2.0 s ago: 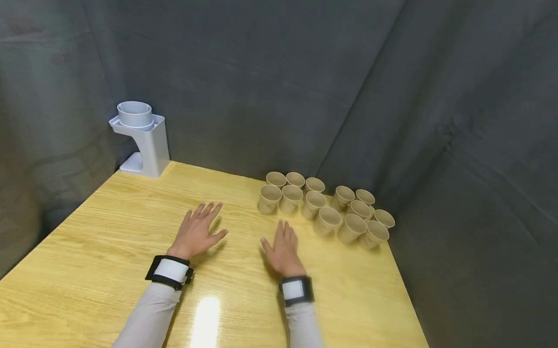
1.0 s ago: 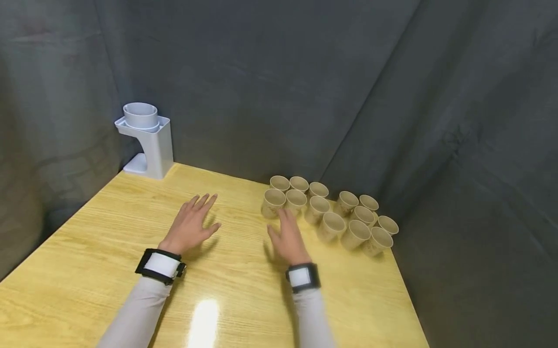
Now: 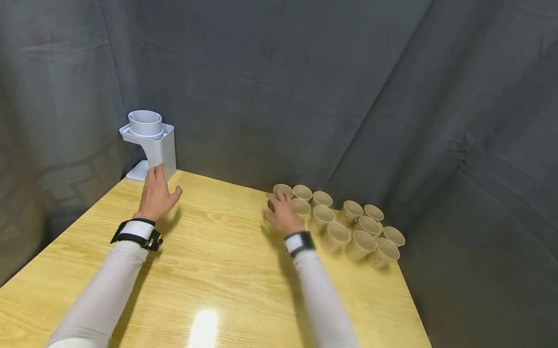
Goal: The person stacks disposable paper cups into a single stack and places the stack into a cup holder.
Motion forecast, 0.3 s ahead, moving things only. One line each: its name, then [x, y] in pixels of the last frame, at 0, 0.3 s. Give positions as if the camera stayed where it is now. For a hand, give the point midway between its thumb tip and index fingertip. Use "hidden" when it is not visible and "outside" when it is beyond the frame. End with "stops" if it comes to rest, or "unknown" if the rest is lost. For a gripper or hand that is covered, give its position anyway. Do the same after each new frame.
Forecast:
left hand: [169, 175] [161, 165]

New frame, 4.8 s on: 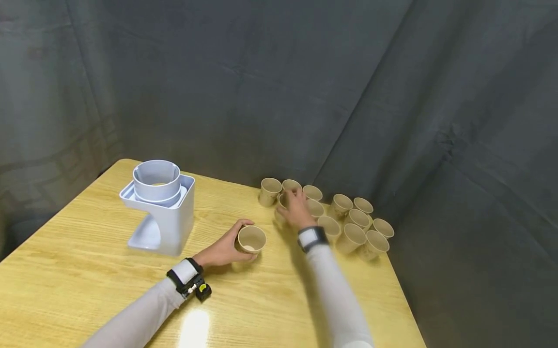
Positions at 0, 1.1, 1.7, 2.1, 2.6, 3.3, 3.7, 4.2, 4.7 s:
brown paper cup: [250, 243] [250, 245] [249, 245] [249, 246] [247, 249] [246, 252] [246, 254] stops
brown paper cup: [282, 206] [284, 214] [289, 214] [283, 217] [260, 231] [254, 236] [250, 239] [248, 243] [247, 243]
right hand: [283, 200] [283, 209] [287, 206] [282, 207] [260, 220] [251, 229] [245, 235] [241, 239] [241, 239]

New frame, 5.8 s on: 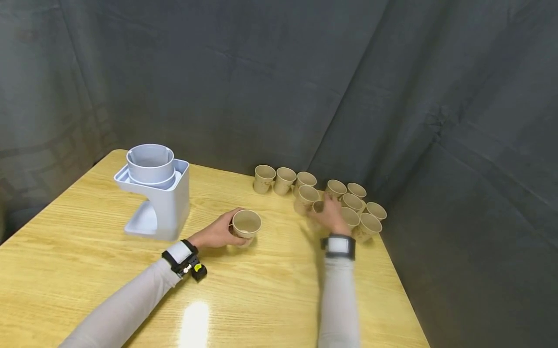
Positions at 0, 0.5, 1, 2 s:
brown paper cup: [317, 214] [317, 217] [316, 218] [295, 205]
right hand: [320, 202] [322, 209] [317, 213] [298, 197]

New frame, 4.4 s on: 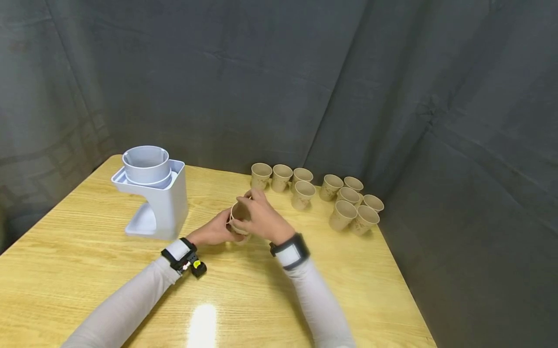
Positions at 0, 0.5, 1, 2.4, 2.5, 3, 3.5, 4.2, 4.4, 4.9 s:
brown paper cup: [303, 195] [303, 195] [303, 195] [299, 193] [298, 194] [297, 200] [298, 204] [290, 194] [283, 193] [261, 202]
right hand: [235, 211] [234, 219] [234, 219] [298, 187] [298, 187] [298, 195] [298, 200] [292, 186] [285, 184] [265, 192]

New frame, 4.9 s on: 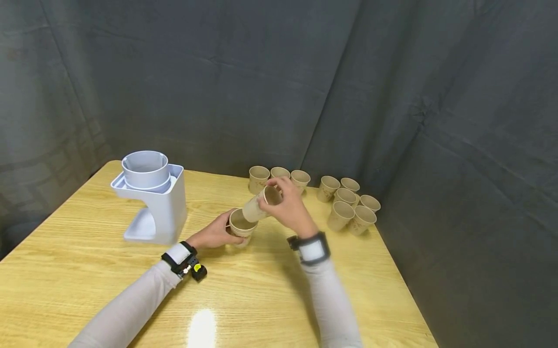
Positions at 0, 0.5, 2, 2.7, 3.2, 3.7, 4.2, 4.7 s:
brown paper cup: [261, 204] [255, 208] [245, 214] [243, 219] stops
right hand: [263, 194] [255, 200] [239, 208] [235, 216] [234, 221] [235, 221] [239, 188] [250, 169]

